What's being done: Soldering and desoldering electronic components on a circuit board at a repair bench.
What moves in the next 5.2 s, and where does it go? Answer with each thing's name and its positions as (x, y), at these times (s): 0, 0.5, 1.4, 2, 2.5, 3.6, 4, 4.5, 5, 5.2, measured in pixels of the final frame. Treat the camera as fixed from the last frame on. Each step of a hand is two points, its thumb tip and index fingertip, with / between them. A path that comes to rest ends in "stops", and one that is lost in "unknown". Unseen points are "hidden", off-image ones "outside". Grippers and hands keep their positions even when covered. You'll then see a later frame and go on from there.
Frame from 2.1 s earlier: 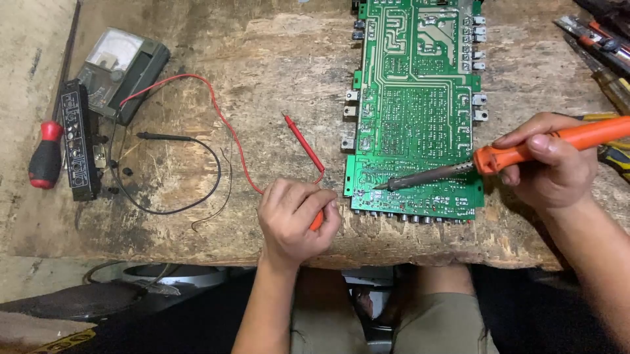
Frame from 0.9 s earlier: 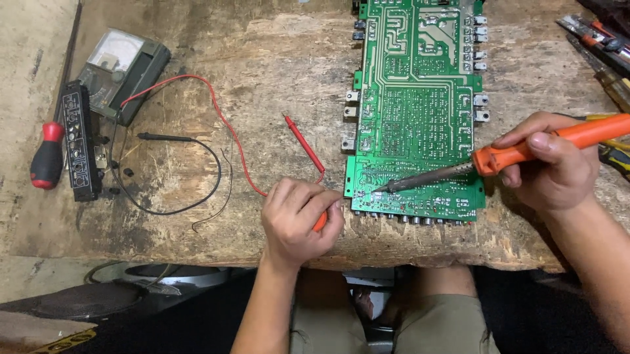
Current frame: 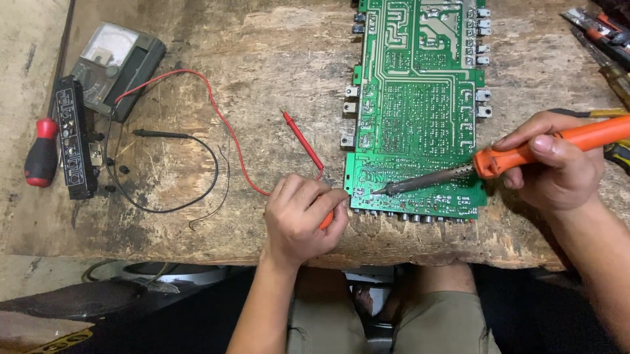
orange-handled soldering iron: (508, 158) (509, 159) (510, 164) (520, 154) (518, 155) (515, 159) (513, 161) (520, 160) (551, 152) (501, 196)
orange spool of solder wire: (322, 217) (327, 218) (326, 218) (326, 213) (332, 218) hidden hidden hidden (347, 232) (414, 304)
left hand: (339, 197)/(343, 197) (343, 196)/(349, 196) (342, 199)/(346, 199) (341, 196)/(341, 192) (348, 194)/(352, 193) (362, 196)/(363, 190) (362, 194)/(366, 193) (374, 195)/(375, 191) (355, 212)/(355, 212) (418, 273)/(410, 273)
right hand: (534, 143)/(507, 142) (536, 142)/(508, 144) (536, 152)/(507, 146) (555, 135)/(520, 136) (547, 137)/(517, 137) (540, 146)/(515, 143) (536, 151)/(510, 146) (549, 151)/(520, 145) (593, 139)/(555, 139) (495, 211)/(488, 205)

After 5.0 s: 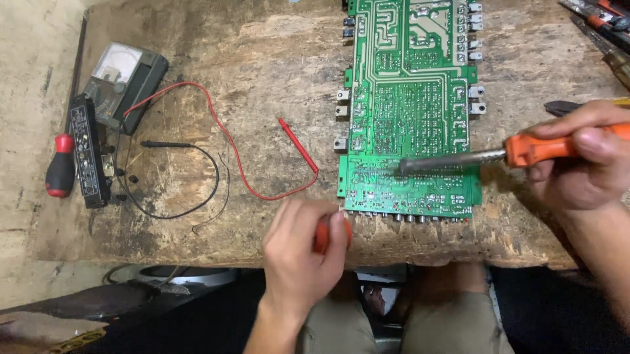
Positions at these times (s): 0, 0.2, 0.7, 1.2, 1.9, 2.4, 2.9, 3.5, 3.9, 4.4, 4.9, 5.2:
orange-handled soldering iron: (537, 148) (492, 194) (469, 232) (527, 158) (506, 173) (508, 171) (513, 170) (508, 172) (504, 173) (501, 177) (501, 183) (502, 184)
orange spool of solder wire: (329, 234) (401, 303) (420, 307) (324, 245) (325, 242) (333, 237) (339, 234) (303, 221) (274, 192) stops
left hand: (336, 214)/(337, 214) (405, 273)/(398, 273) (447, 318)/(437, 271) (331, 224)/(333, 222) (333, 224)/(334, 222) (339, 219)/(342, 213) (344, 216)/(347, 212) (312, 201)/(313, 199) (279, 178)/(270, 166) (280, 178)/(276, 169) stops
right hand: (579, 134)/(542, 135) (486, 209)/(480, 203) (466, 268)/(460, 251) (561, 147)/(531, 145) (532, 161)/(503, 156) (535, 156)/(505, 155) (541, 155)/(512, 155) (533, 155)/(504, 156) (529, 158)/(503, 157) (525, 164)/(501, 161) (529, 175)/(502, 162) (529, 176)/(506, 165)

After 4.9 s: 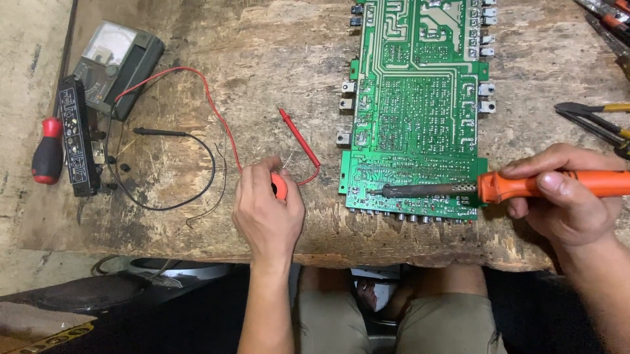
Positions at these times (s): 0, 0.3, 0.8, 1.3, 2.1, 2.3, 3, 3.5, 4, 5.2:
orange-handled soldering iron: (512, 187) (513, 188) (514, 190) (521, 185) (533, 181) (525, 184) (524, 184) (524, 185) (527, 181) (624, 146)
left hand: (281, 173)/(278, 163) (280, 172)/(278, 164) (281, 173)/(278, 163) (281, 173)/(277, 162) (280, 173)/(277, 164) (280, 174)/(277, 163) (281, 172)/(278, 164) (281, 172)/(277, 164) (281, 172)/(277, 163) (216, 193)/(226, 165)
right hand: (544, 179)/(514, 165) (543, 181)/(518, 168) (546, 181)/(520, 169) (555, 174)/(524, 162) (573, 168)/(536, 163) (562, 172)/(528, 163) (562, 174)/(526, 163) (559, 175)/(528, 164) (565, 171)/(535, 162) (551, 213)/(586, 157)

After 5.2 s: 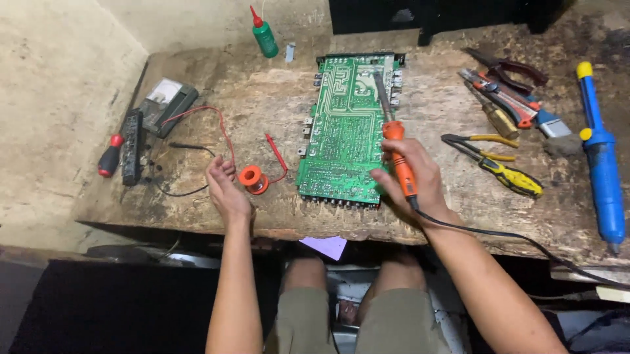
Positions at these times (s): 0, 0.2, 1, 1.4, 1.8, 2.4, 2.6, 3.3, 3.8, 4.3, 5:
orange-handled soldering iron: (395, 138) (369, 146) (410, 118) (389, 124) (374, 173) (422, 157) (410, 158) (443, 136) (426, 141) (445, 145) (439, 165)
orange spool of solder wire: (253, 179) (253, 179) (253, 179) (244, 180) (240, 178) (229, 168) (236, 172) (236, 172) (244, 177) (232, 169) (218, 159)
large green circuit board: (350, 128) (350, 128) (350, 128) (350, 128) (350, 128) (372, 117) (369, 118) (369, 135) (358, 137) (368, 132) (364, 148)
left hand: (210, 169)/(220, 159) (209, 171)/(220, 160) (210, 174)/(219, 164) (264, 183)/(234, 157) (258, 177)/(231, 156) (243, 164)/(231, 150) (280, 100)/(282, 86) (286, 93)/(284, 84) (259, 182)/(251, 163) (240, 138)/(227, 131) (285, 110)/(279, 118)
right hand: (370, 173)/(382, 144) (353, 189)/(356, 152) (384, 141)/(396, 122) (365, 152)/(377, 128) (351, 207)/(355, 175) (383, 190)/(411, 161) (373, 193)/(399, 162) (403, 170)/(433, 136) (393, 183)/(414, 145) (414, 184)/(432, 149) (403, 202)/(425, 172)

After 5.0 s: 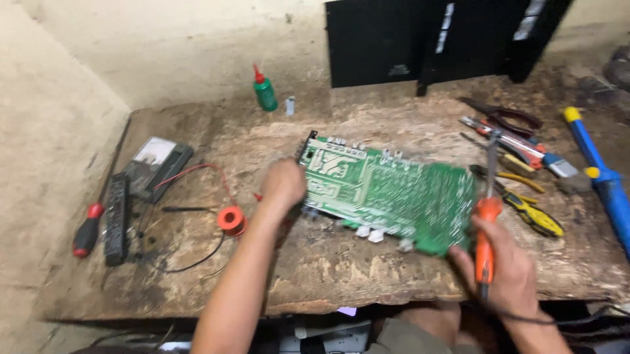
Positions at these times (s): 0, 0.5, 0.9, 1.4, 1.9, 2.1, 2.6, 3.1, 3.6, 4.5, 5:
orange-handled soldering iron: (487, 214) (496, 196) (452, 278) (398, 151) (459, 168) (508, 174) (491, 176) outside (591, 226) (382, 296) (505, 244)
large green circuit board: (388, 197) (379, 198) (335, 228) (337, 268) (370, 250) (386, 221) (376, 180) stops
blue and yellow desoldering pump: (606, 183) (606, 183) (606, 183) (606, 183) (606, 183) (606, 183) (606, 183) (604, 180) (522, 210) (393, 351) (375, 174)
left hand: (304, 164)/(296, 172) (411, 311)/(413, 306) (371, 331)/(375, 314) (363, 342)/(375, 343) (322, 338)/(343, 341) (307, 292)/(319, 290) (282, 229)/(274, 211) (271, 242)/(260, 234) (459, 281)/(444, 253) outside/(374, 323) (377, 229)/(382, 176)
right hand: (452, 255)/(475, 223) (465, 232)/(483, 202) (440, 326)/(441, 291) (388, 181)/(387, 154) (455, 198)/(448, 174) (490, 211)/(495, 178) (457, 221)/(478, 182) (600, 212)/(621, 186) (530, 266)/(582, 241) (416, 351)/(376, 313) (555, 290)/(513, 239)

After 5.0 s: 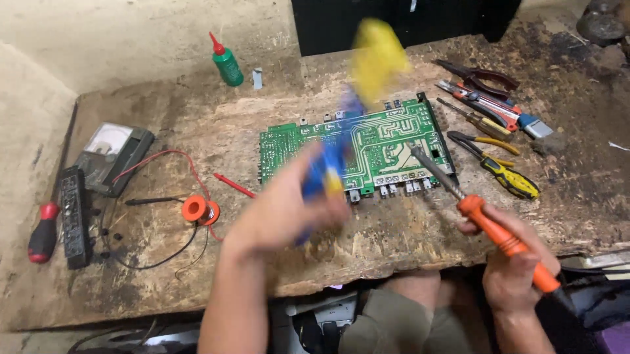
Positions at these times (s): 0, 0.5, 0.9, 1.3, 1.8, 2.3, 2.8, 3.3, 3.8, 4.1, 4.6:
orange-handled soldering iron: (480, 215) (451, 250) (446, 243) (439, 238) (433, 240) (431, 239) (436, 240) (432, 240) (435, 240) stops
blue and yellow desoldering pump: (333, 157) (294, 81) (305, 78) (305, 83) (297, 84) (302, 85) (298, 85) (302, 85) (303, 86) (304, 86) (310, 89)
left hand: (349, 213)/(352, 155) (284, 95)/(306, 77) (296, 103)/(320, 83) (296, 106)/(322, 87) (293, 104)/(319, 87) (297, 103)/(321, 87) (295, 103)/(320, 87) (297, 104)/(321, 87) (296, 103)/(321, 87) (298, 102)/(322, 87) (300, 105)/(325, 88)
right hand: (531, 260)/(489, 209) (460, 270)/(462, 250) (455, 262)/(457, 244) (448, 257)/(449, 238) (441, 258)/(442, 241) (434, 256)/(435, 241) (444, 257)/(444, 242) (436, 256)/(436, 239) (442, 257)/(442, 239) stops

